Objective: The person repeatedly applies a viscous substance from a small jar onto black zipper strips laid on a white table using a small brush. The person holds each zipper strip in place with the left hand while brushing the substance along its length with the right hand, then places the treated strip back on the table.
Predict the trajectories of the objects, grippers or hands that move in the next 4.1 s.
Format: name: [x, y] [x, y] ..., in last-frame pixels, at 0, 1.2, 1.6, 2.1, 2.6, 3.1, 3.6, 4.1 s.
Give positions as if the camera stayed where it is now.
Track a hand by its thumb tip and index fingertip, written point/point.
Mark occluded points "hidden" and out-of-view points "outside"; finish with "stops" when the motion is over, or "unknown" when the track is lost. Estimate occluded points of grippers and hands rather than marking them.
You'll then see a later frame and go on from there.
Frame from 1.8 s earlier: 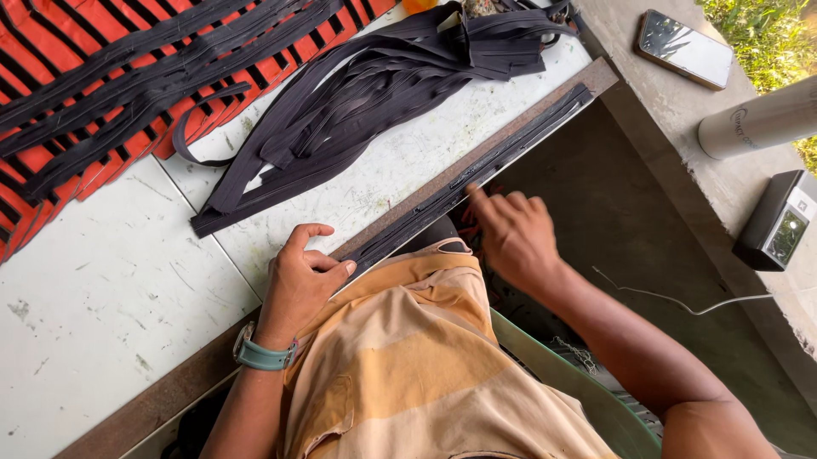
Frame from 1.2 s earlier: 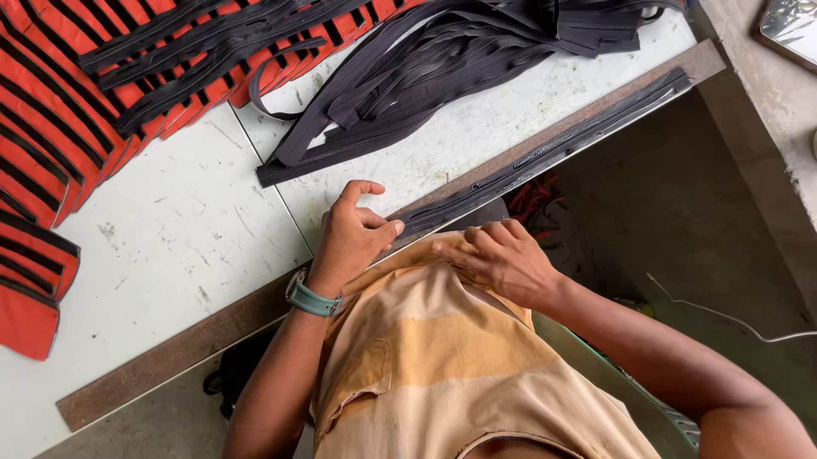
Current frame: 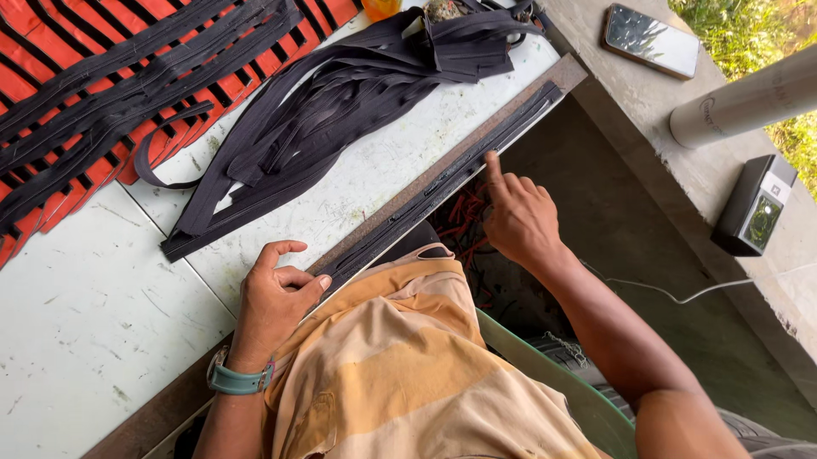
black zipper strip: [439, 187] [450, 192] [457, 185] [453, 174] [206, 23] [131, 65] [126, 34] [126, 34]
left hand: [325, 280]/[302, 249] [334, 283]/[315, 247] [328, 284]/[309, 250] [316, 278]/[296, 246] outside outside [17, 158]/outside [169, 185]/[169, 193]
right hand: [500, 217]/[493, 158] [564, 101]/[560, 62] [558, 115]/[550, 73] unknown

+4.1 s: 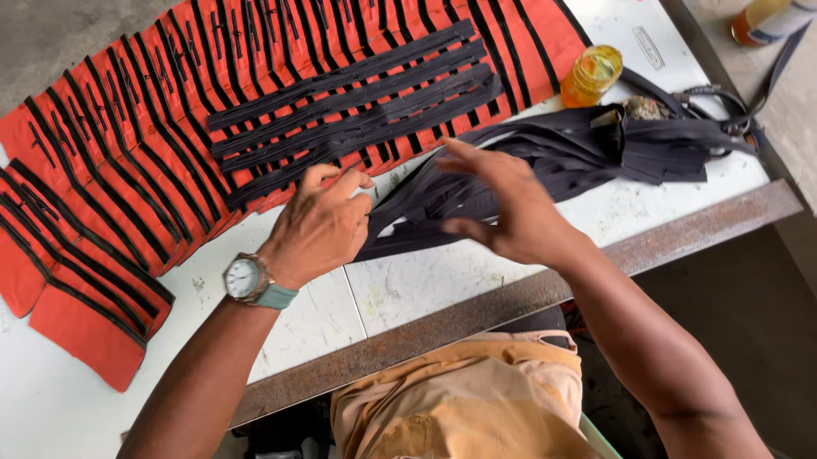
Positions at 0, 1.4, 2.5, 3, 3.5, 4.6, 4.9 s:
black zipper strip: hidden [614, 268] [594, 278] [599, 265] [594, 263] [602, 264] [604, 279]
left hand: [357, 212]/[354, 218] [488, 316]/[474, 294] [476, 324]/[467, 298] [459, 316]/[450, 289] [459, 316]/[449, 288] [466, 321]/[456, 291] [467, 326]/[462, 301]
right hand: [452, 228]/[455, 142] [764, 215]/[816, 164] [683, 105]/[631, 87] [780, 291]/[808, 213] [739, 286]/[775, 211] [699, 301]/[685, 245] [708, 151]/[693, 97]

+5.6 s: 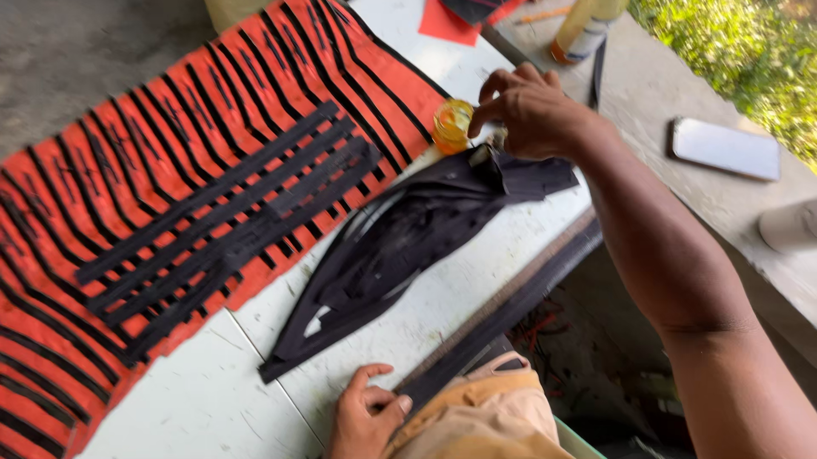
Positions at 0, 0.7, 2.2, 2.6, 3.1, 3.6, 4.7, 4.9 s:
black zipper strip: [513, 307] [514, 299] [514, 304] [503, 316] [491, 319] [505, 315] [504, 331] [576, 361]
left hand: [405, 400]/[390, 369] [396, 397]/[375, 369] [395, 409]/[374, 377] [392, 404]/[372, 373] [385, 409]/[363, 376] [388, 416]/[368, 383] [388, 418]/[375, 378] [425, 444]/[448, 413]
right hand: [515, 138]/[470, 133] [576, 351]/[562, 264] [483, 410]/[464, 376] [478, 148]/[463, 125] [481, 274]/[461, 209] [471, 421]/[442, 365] [481, 404]/[448, 371] [468, 425]/[415, 342]

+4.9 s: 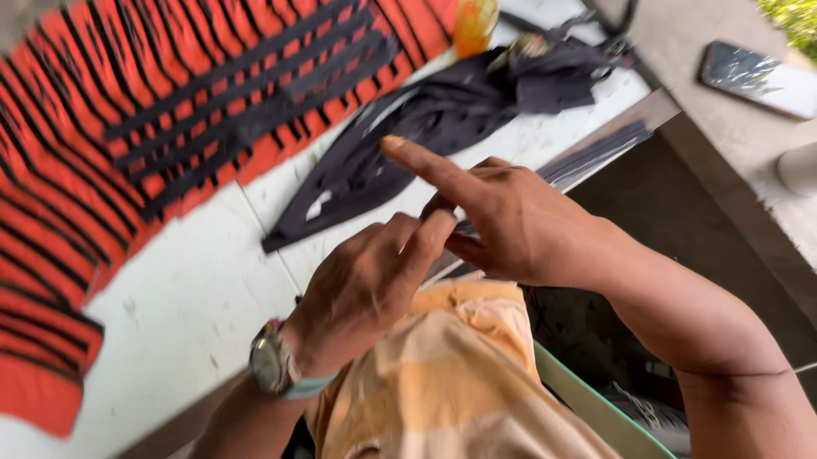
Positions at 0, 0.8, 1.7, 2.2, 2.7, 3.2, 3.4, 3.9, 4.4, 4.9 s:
black zipper strip: [551, 177] [558, 127] [548, 187] [545, 200] [529, 192] stops
left hand: [408, 254]/[429, 214] [448, 235]/[437, 161] [430, 267]/[413, 227] [434, 283]/[417, 245] [420, 271]/[405, 237] [430, 270]/[410, 238] [423, 267]/[404, 236] [417, 264]/[396, 235] stops
right hand: [448, 245]/[407, 145] [711, 26]/outside [655, 58]/outside [515, 43]/[474, 40] [632, 28]/outside [643, 121]/[718, 69] [656, 117]/[730, 60] [641, 165]/[660, 107] [616, 204]/[620, 134] [616, 207]/[602, 152]

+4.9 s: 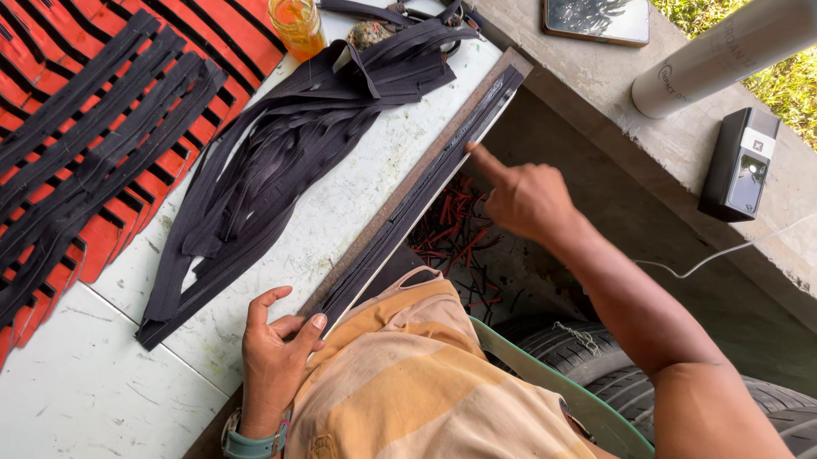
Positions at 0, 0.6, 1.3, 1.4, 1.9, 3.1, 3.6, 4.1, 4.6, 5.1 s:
black zipper strip: [419, 198] [420, 222] [412, 209] [402, 209] [413, 197] [409, 209] [410, 213] [397, 211] [406, 203] [406, 204]
left hand: [321, 317]/[291, 290] [326, 336]/[303, 303] [323, 323]/[301, 297] [316, 323]/[293, 298] [313, 320]/[284, 296] [318, 333]/[285, 304] [314, 324]/[290, 300] [312, 329]/[280, 304] stops
right hand: [501, 191]/[472, 141] [408, 70]/[363, 28] [382, 45]/[329, 33] [414, 94]/[357, 30] [470, 243]/[455, 160] [410, 311]/[379, 261] [340, 53]/[311, 27] [356, 180]/[296, 104] [413, 331]/[384, 256] [385, 333]/[350, 295]

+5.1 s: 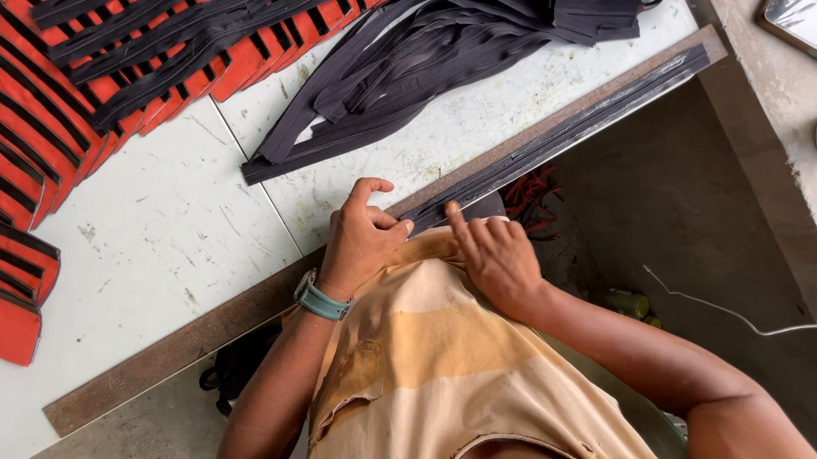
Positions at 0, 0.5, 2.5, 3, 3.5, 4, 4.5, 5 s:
black zipper strip: [554, 140] [551, 144] [536, 146] [544, 145] [545, 150] [541, 146] [544, 148] outside
left hand: [410, 225]/[390, 189] [408, 227]/[387, 193] [404, 216]/[387, 184] [404, 224]/[385, 190] [403, 224]/[386, 191] [400, 221]/[383, 189] [402, 222]/[386, 190] [135, 111]/[79, 72]
right hand: [459, 260]/[448, 209] [454, 270]/[435, 224] outside [602, 185]/[636, 103] [563, 226]/[574, 148] [688, 89]/[694, 46] [714, 72]/[717, 24] outside

